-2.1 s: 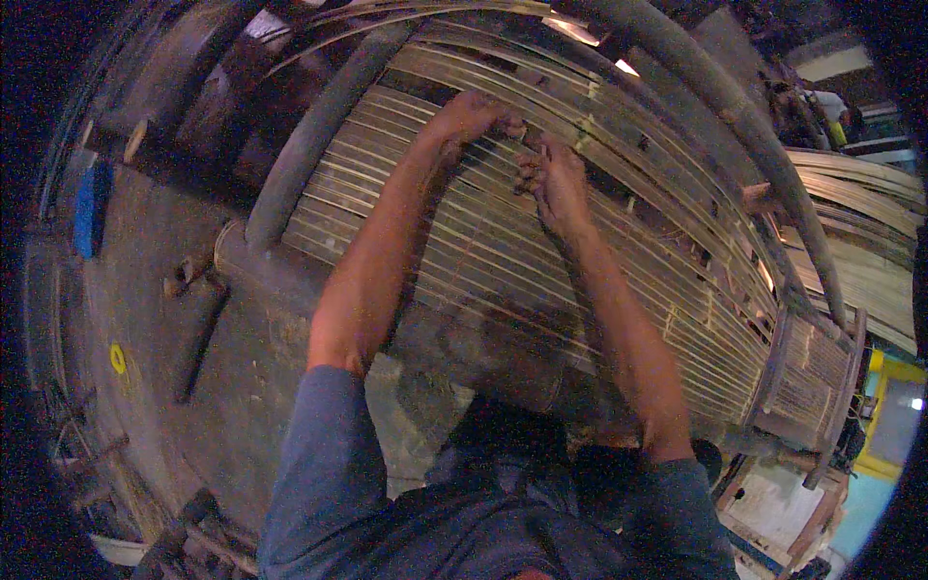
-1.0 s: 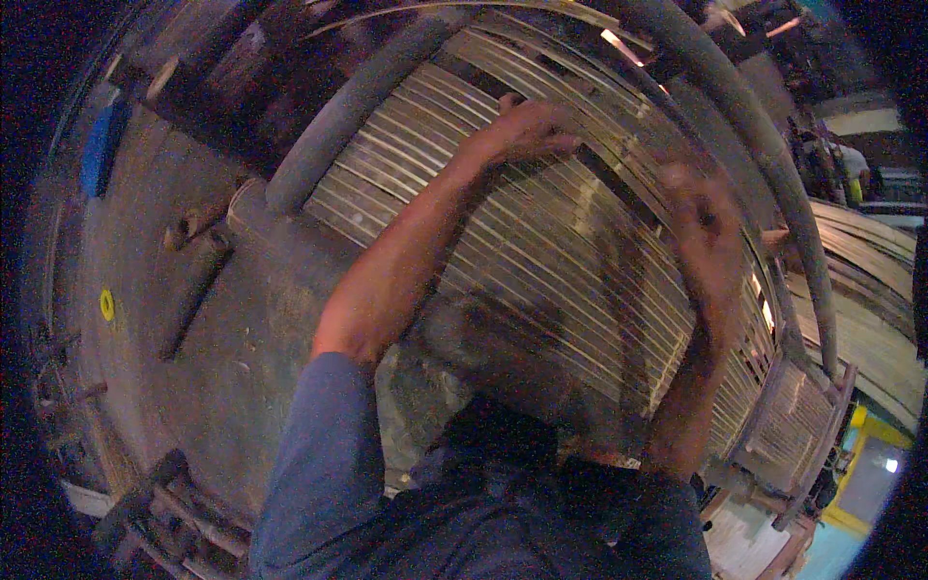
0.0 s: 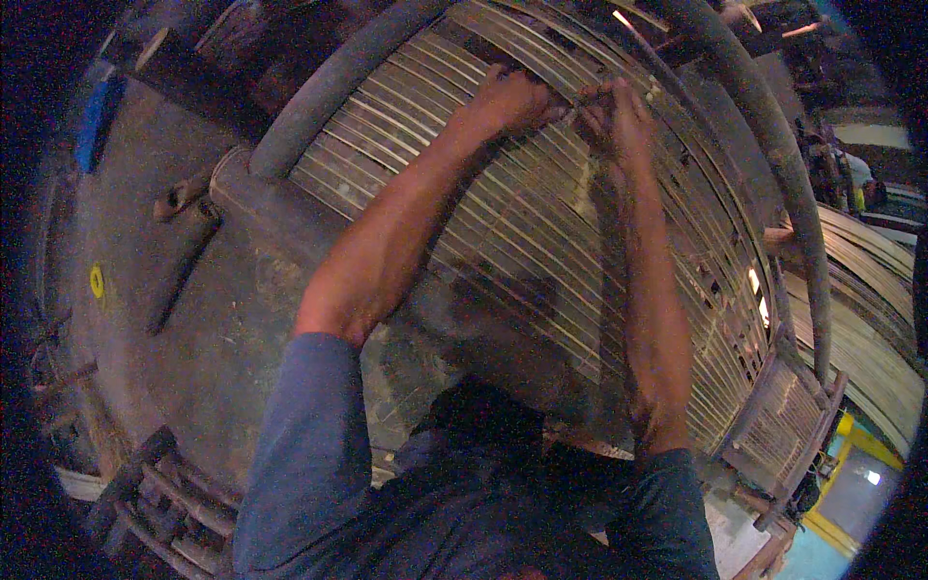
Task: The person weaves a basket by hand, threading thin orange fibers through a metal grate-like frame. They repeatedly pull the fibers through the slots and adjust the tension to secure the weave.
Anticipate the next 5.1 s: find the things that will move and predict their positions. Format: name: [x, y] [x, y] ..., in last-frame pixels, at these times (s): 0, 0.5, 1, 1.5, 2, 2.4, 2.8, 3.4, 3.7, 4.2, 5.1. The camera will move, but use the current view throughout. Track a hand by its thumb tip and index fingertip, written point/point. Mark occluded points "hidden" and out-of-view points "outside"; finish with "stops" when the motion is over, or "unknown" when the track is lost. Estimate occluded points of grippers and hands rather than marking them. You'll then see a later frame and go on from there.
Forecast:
thin orange binding fiber: hidden hidden hidden [670, 215] [687, 278] [731, 297] [792, 314] [663, 176] [654, 182] [675, 185] [691, 192]
left hand: [566, 110]/[557, 89] [555, 108]/[558, 90] [537, 96]/[539, 85] [603, 115]/[593, 91] [658, 185]/[648, 171] [583, 454]/[591, 425] [671, 207]/[664, 172] [654, 171]/[640, 157] [644, 181]/[638, 161] [679, 171]/[671, 176] [700, 185]/[694, 168]
right hand: [616, 83]/[600, 91] [618, 77]/[599, 84] [557, 154]/[549, 135] [679, 263]/[681, 244] [697, 346]/[697, 335] [741, 364]/[749, 343] [817, 357]/[833, 328] [662, 179]/[667, 185] [662, 177]/[653, 185] [686, 197]/[672, 193] [707, 211]/[704, 198]

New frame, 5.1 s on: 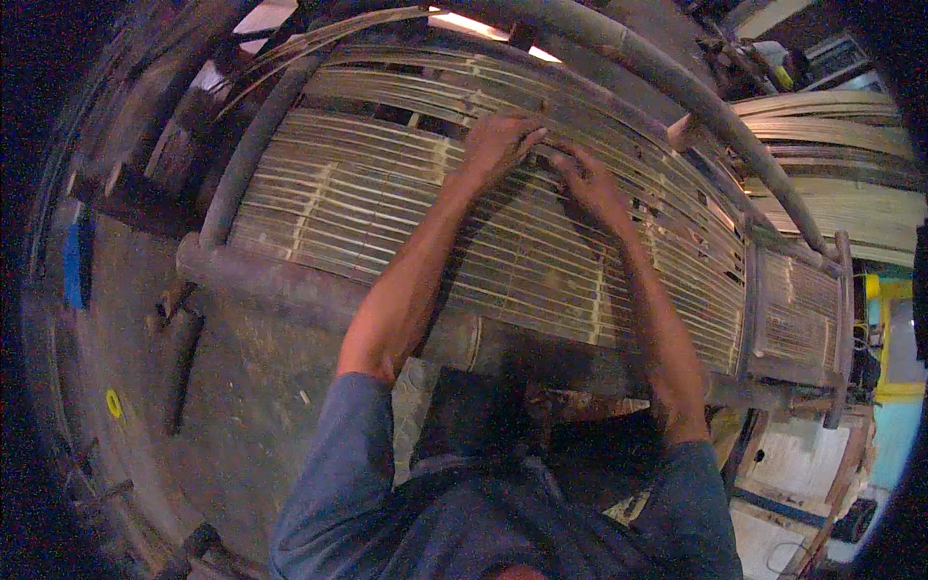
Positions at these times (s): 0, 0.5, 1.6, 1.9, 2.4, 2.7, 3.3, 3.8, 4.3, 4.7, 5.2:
thin orange binding fiber: [545, 146] [521, 159] hidden hidden hidden hidden hidden hidden hidden hidden hidden
thin orange binding fiber: hidden hidden hidden [672, 280] [678, 255] [658, 224] [690, 225] [629, 203] [627, 202] [634, 205] [641, 209]
left hand: [547, 135]/[540, 126] [514, 162]/[499, 154] [523, 165]/[505, 156] [568, 151]/[554, 146] [631, 207]/[618, 200] [627, 213]/[614, 204] [643, 222]/[625, 201] [634, 209]/[616, 205] [621, 205]/[613, 193] [634, 189]/[628, 192] [639, 196]/[631, 193]
right hand: [565, 152]/[565, 146] [549, 113]/[531, 130] [663, 240]/[669, 231] [707, 330]/[708, 330] [730, 302]/[731, 298] [695, 242]/[698, 233] [735, 248]/[731, 236] [640, 203]/[652, 205] [643, 199]/[636, 215] [658, 208]/[643, 206] [666, 225]/[661, 225]

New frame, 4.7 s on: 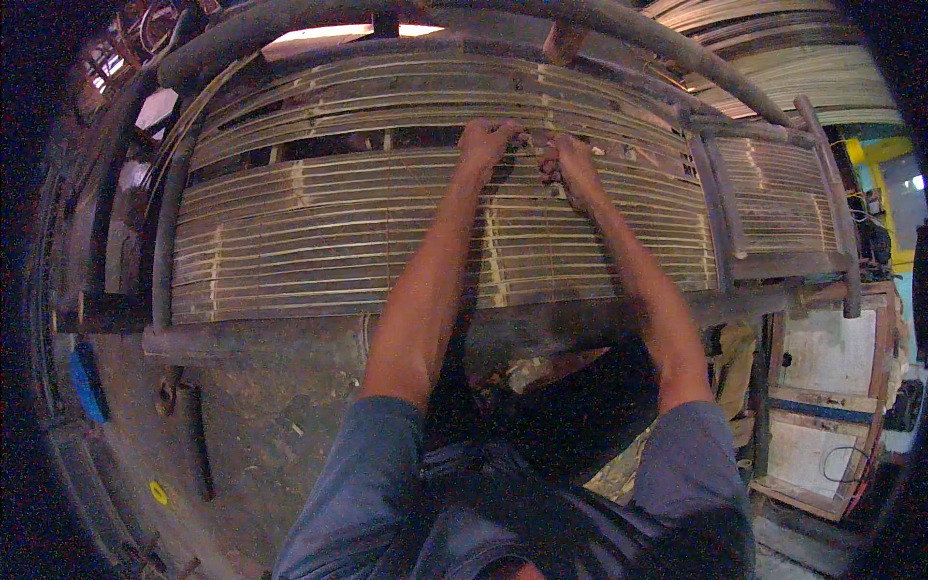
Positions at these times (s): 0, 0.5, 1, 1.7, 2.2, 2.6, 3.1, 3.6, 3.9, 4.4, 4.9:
thin orange binding fiber: [534, 141] [540, 143] [596, 128] [536, 130] [577, 177] [576, 184] [575, 193] [574, 201] stops
thin orange binding fiber: hidden hidden hidden hidden hidden hidden [688, 205] [685, 236] [716, 256] [744, 186] [661, 192]
left hand: [516, 124]/[515, 131] [525, 130]/[519, 130] [535, 132]/[531, 127] [523, 150]/[516, 144] [547, 183]/[542, 177] [565, 185]/[555, 180] [563, 179]/[547, 176] [607, 187]/[606, 174] [662, 189]/[650, 187] [666, 202]/[648, 194] [658, 201]/[648, 195]
right hand: [552, 135]/[539, 138] [561, 149]/[560, 151] [640, 113]/[649, 105] [541, 99]/[538, 110] [607, 152]/[597, 167] [638, 287]/[624, 274] [690, 229]/[694, 208] [703, 264]/[700, 266] [740, 300]/[736, 288] [770, 190]/[770, 165] [661, 187]/[663, 202]

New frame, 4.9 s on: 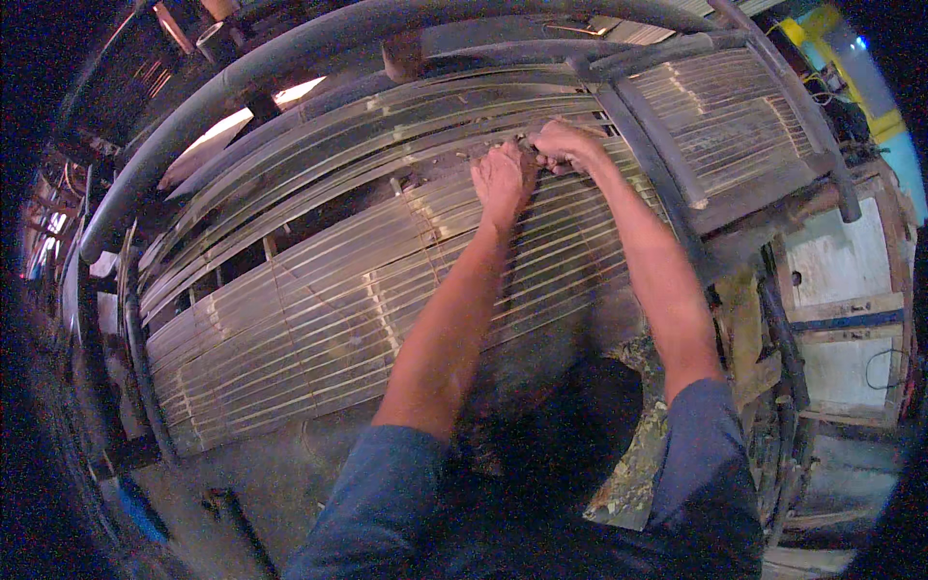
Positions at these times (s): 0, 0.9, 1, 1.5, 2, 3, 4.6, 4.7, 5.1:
thin orange binding fiber: [531, 145] [540, 137] [530, 137] [539, 145] [555, 120] [563, 152] hidden hidden hidden
left hand: [530, 157]/[518, 155] [528, 139]/[523, 140] [527, 140]/[521, 138] [523, 140]/[514, 140] [534, 142]/[527, 137] [525, 159]/[521, 159] [279, 393]/[275, 376] [279, 398]/[274, 382] [310, 399]/[309, 389]
right hand: [528, 139]/[539, 154] [541, 137]/[533, 140] [536, 140]/[529, 144] [556, 146]/[557, 156] [587, 114]/[580, 126] [631, 132]/[627, 157] [606, 361]/[617, 352] [601, 361]/[614, 352] [597, 361]/[608, 352]

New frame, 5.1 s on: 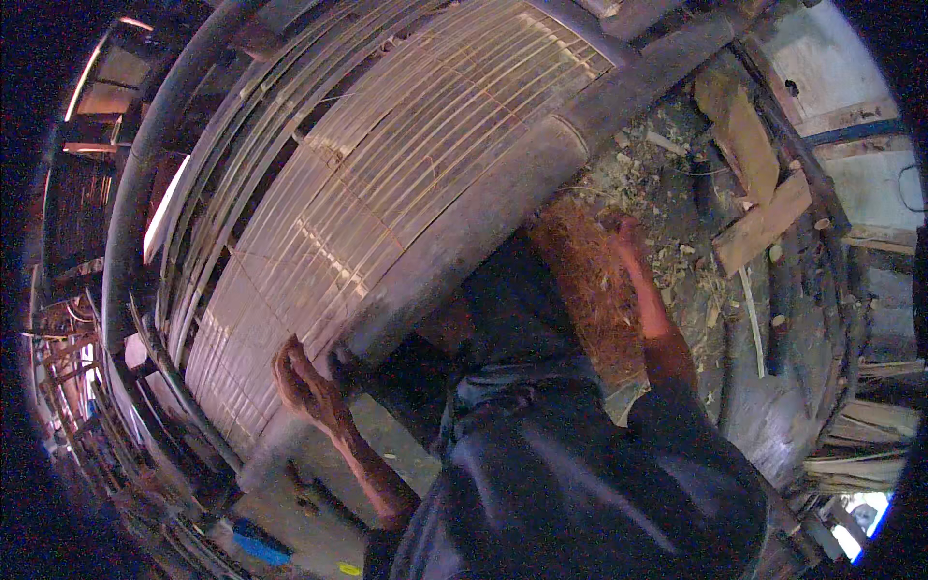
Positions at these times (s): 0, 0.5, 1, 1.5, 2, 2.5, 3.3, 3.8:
tangled bundle of orange fibers: [594, 287] [594, 287] [594, 287] [594, 287] [540, 316] [540, 304] [573, 269] [590, 268]
left hand: [295, 346]/[296, 338] [419, 264]/[384, 187] [123, 476]/[127, 464] [166, 420]/[152, 416] [159, 368]/[196, 377] [162, 322]/[187, 354] [524, 263]/[515, 239] [498, 297]/[495, 295]
right hand: [605, 220]/[615, 208] [449, 117]/[462, 134] [355, 412]/[370, 401] [388, 250]/[412, 248] [348, 340]/[374, 340] [436, 354]/[428, 340] [579, 189]/[566, 170] [755, 113]/[755, 100]

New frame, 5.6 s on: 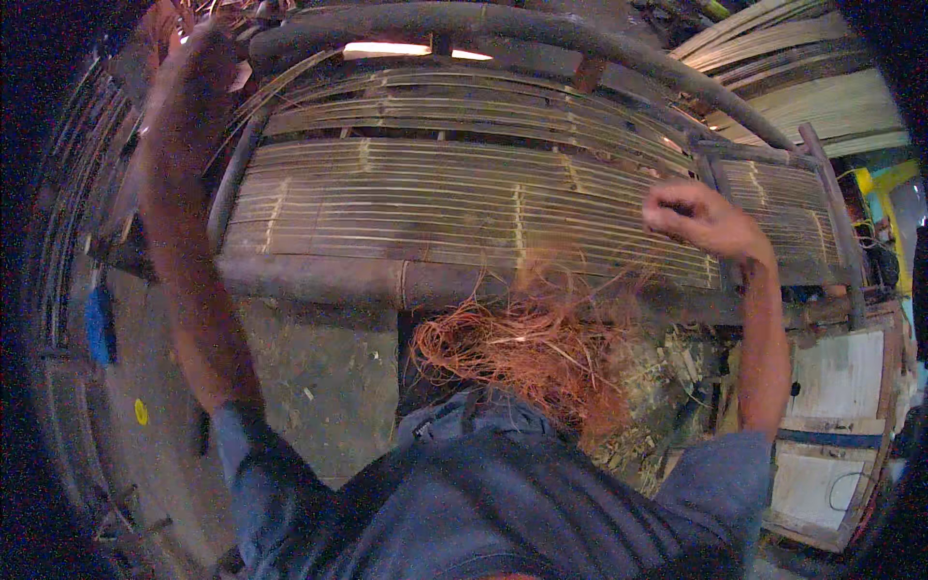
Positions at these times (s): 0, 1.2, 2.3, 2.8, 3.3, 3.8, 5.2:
long thin orange fiber: [609, 188] [417, 235] [345, 138] [334, 186] [323, 173] [308, 187] [335, 276]
left hand: [223, 37]/[248, 21] [127, 181]/[136, 166] [101, 273]/[108, 263] [132, 304]/[143, 299] [212, 267]/[217, 272] [159, 266]/[173, 269] [124, 374]/[129, 373]
right hand: [647, 220]/[656, 225] [732, 284]/[736, 279] [756, 76]/[730, 67] [667, 91]/[653, 90] [525, 122]/[511, 90] [521, 115]/[529, 129] [711, 141]/[698, 148]

